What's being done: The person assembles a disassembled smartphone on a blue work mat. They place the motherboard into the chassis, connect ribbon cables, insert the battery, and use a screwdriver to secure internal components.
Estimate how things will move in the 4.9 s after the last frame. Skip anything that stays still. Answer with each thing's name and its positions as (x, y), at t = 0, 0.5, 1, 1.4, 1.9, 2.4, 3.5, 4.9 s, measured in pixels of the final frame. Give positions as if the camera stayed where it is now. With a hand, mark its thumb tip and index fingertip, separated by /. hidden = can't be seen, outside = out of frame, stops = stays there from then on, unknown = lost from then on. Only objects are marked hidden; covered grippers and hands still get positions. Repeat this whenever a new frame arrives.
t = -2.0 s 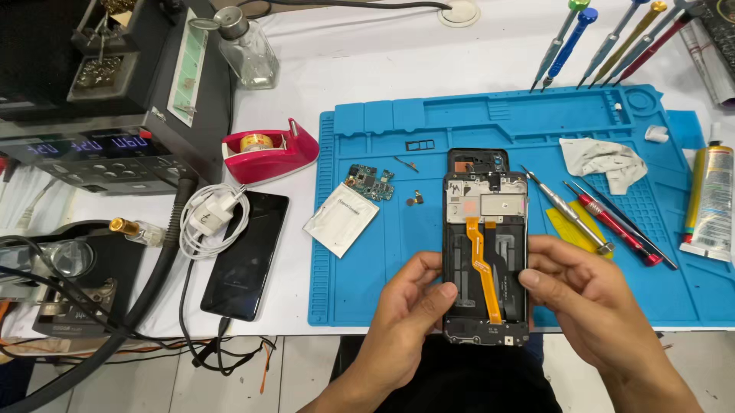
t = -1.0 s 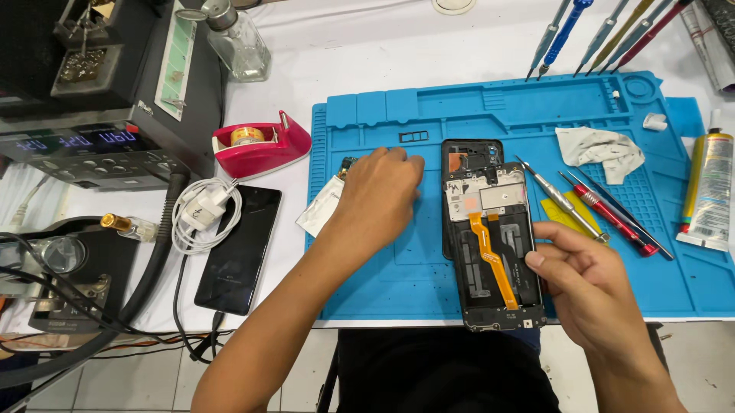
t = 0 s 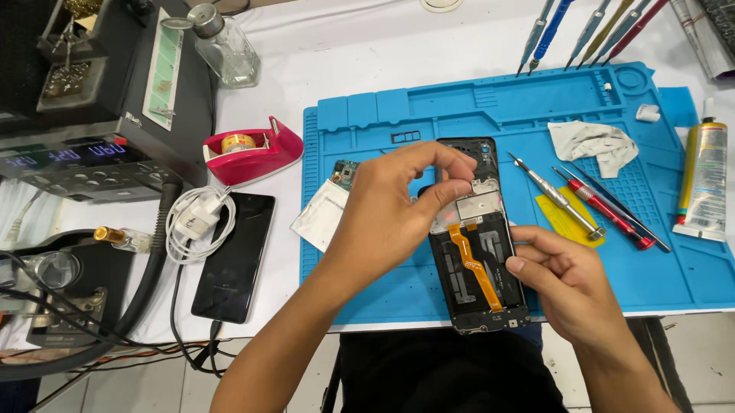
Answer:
left hand: (466, 185)/(464, 183) (454, 180)/(457, 196) (465, 180)/(468, 181) (460, 178)/(461, 182) (463, 182)/(462, 186) (463, 183)/(461, 189) (461, 188)/(459, 167) (471, 207)/(478, 177)

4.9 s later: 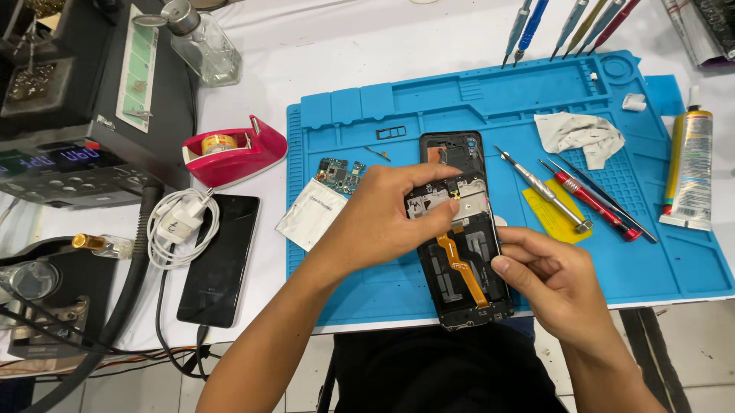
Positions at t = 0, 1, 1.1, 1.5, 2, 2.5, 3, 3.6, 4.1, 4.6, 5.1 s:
phone chassis with orange ribbon cable: (459, 252) (459, 255) (459, 256) (459, 255) (457, 255) (462, 257) (376, 250) (353, 266) (365, 268) (360, 277) (412, 282)
left hand: (454, 205)/(462, 173) (444, 206)/(441, 215) (442, 211)/(449, 214) (450, 207)/(450, 216) (453, 206)/(462, 208) (454, 187)/(460, 209) (338, 181)/(354, 192) (310, 213)/(328, 211) (326, 216)/(345, 214) (321, 217)/(332, 189) (402, 214)/(405, 209)
right hand: (495, 262)/(484, 232) (490, 271)/(482, 236) (490, 269)/(482, 237) (492, 268)/(484, 236) (493, 265)/(482, 235) (495, 264)/(481, 234) (518, 223)/(497, 202) (400, 207)/(393, 202) (412, 182)/(398, 183) (403, 187)/(390, 185) (406, 196)/(397, 193)

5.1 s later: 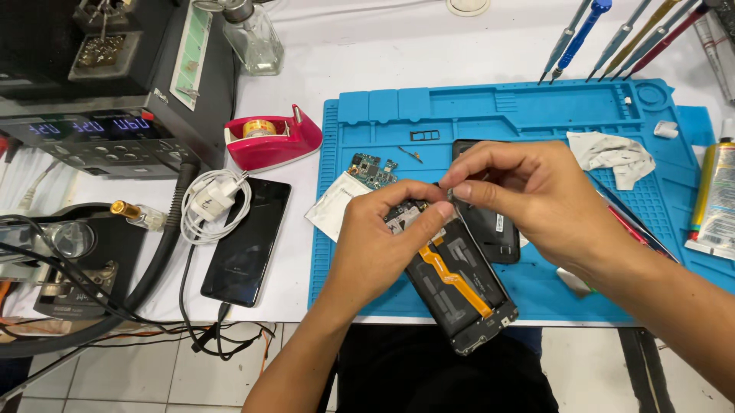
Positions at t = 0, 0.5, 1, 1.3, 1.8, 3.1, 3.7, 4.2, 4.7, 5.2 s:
phone chassis with orange ribbon cable: (450, 273) (454, 262) (466, 252) (470, 251) (470, 257) (472, 322) (475, 320) (480, 324) (487, 322) (474, 314)
small black and gold earpiece speaker: hidden hidden hidden hidden hidden (467, 244) (470, 249) (472, 256) (479, 257) (465, 238)
small round silver vibration motor: (450, 194) (464, 216) (484, 232) (485, 239) (501, 222) (491, 245) (497, 246) (501, 251) (506, 253) hidden
left hand: (448, 207)/(448, 203) (455, 221)/(451, 212) (466, 234)/(469, 223) (465, 237)/(471, 228) (469, 230)/(463, 215) (475, 258)/(488, 226) (481, 262)/(493, 232) (487, 266)/(496, 236) (491, 267)/(501, 240) (474, 247)/(471, 198)
right hand: (453, 190)/(443, 186) (476, 218)/(466, 210) (492, 239)/(490, 232) (494, 242)/(493, 238) (509, 230)/(509, 222) (496, 255)/(487, 243) (499, 244)/(488, 234) (505, 262)/(505, 244) (506, 260)/(519, 238) (489, 236)/(477, 226)

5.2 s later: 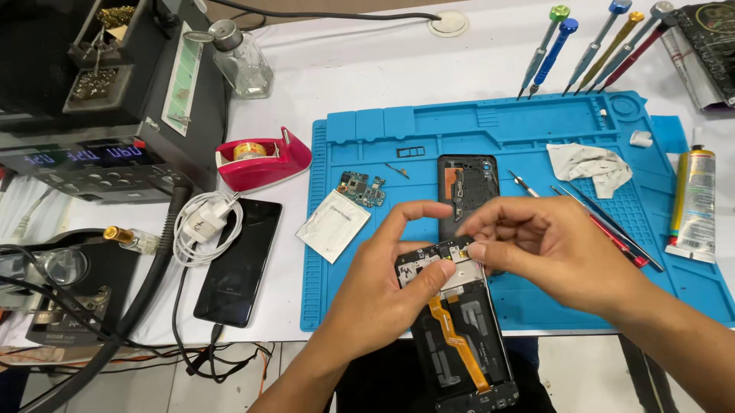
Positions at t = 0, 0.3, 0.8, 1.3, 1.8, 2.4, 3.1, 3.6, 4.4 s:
phone chassis with orange ribbon cable: (457, 327) (461, 332) (471, 300) (457, 290) (464, 296) (542, 246) (534, 247) (522, 260) (510, 259)
blue-green phone motherboard: (361, 189) (361, 189) (361, 189) (361, 189) (361, 189) (361, 189) (369, 196) (373, 200) (368, 179)
small black and gold earpiece speaker: (446, 252) (451, 261) (480, 229) (461, 217) (469, 224) (556, 172) (543, 173) (527, 190) (514, 189)
small round silver vibration motor: hidden hidden hidden (488, 214) (497, 223) (583, 175) (569, 178) (552, 192) (539, 191)
left hand: (452, 262)/(449, 214) (460, 268)/(459, 213) (442, 275)/(458, 250) (426, 265)/(444, 253) (432, 273)/(451, 264) (373, 231)/(368, 217) (386, 166)/(386, 160) (390, 173)/(399, 166) (361, 178)/(367, 180)
right hand: (469, 250)/(458, 241) (471, 261)/(481, 273) (506, 224)/(504, 235) (575, 192)/(509, 239) (506, 284)/(503, 277) (569, 239)/(568, 232) (559, 234)/(563, 231) (548, 252)/(554, 236) (536, 251)/(541, 240)

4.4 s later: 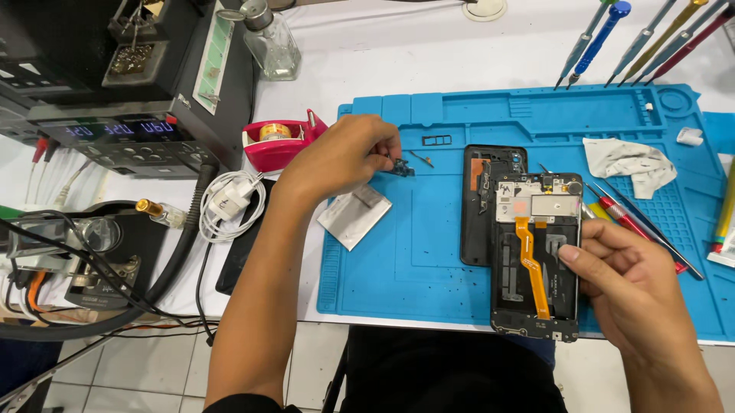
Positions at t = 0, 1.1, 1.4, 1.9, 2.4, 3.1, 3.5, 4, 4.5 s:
phone chassis with orange ribbon cable: (536, 256) (517, 268) (512, 270) (511, 270) (507, 273) (507, 273) (509, 270) (514, 266) (513, 265)
blue-green phone motherboard: (393, 166) (522, 210) (514, 215) (514, 215) (508, 218) (507, 219) (509, 217) (518, 212) (515, 210)
left hand: (386, 165)/(392, 166) (526, 209)/(524, 186) (516, 213)/(512, 191) (514, 213)/(511, 190) (507, 214)/(503, 192) (510, 215)/(509, 197) (514, 216)/(512, 199) (521, 215)/(515, 193) (507, 203)/(519, 184)
right hand: (565, 250)/(571, 238) (539, 265)/(535, 261) (536, 269)/(528, 259) (535, 269)/(529, 262) (531, 271)/(525, 263) (530, 271)/(524, 263) (532, 270)/(526, 259) (537, 265)/(531, 252) (535, 263)/(531, 252)

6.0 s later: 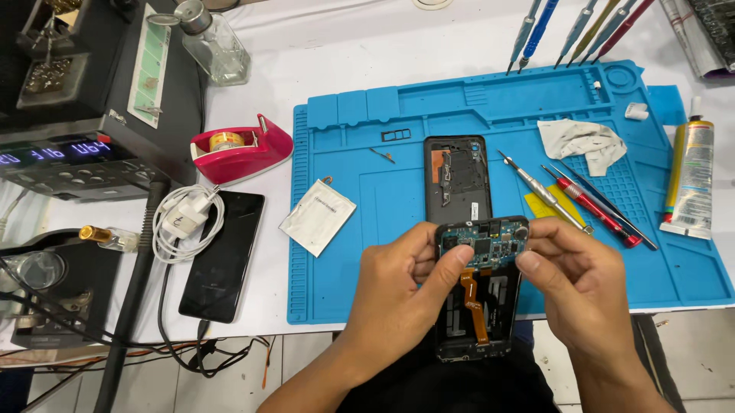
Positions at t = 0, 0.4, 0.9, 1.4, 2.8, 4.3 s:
phone chassis with orange ribbon cable: (479, 289) (478, 297) (464, 304) (459, 308) (471, 314) (476, 311)
blue-green phone motherboard: (482, 244) (478, 261) (462, 254) (456, 256) (472, 288) (477, 295)
left hand: (467, 251)/(470, 247) (474, 270)/(467, 266) (455, 261)/(447, 262) (448, 260)/(442, 262) (457, 299)/(442, 289) (464, 307)/(447, 290)
right hand: (522, 258)/(526, 228) (504, 256)/(500, 236) (544, 228)/(500, 218) (503, 272)/(484, 258) (512, 288)/(506, 266) (514, 285)/(506, 259)

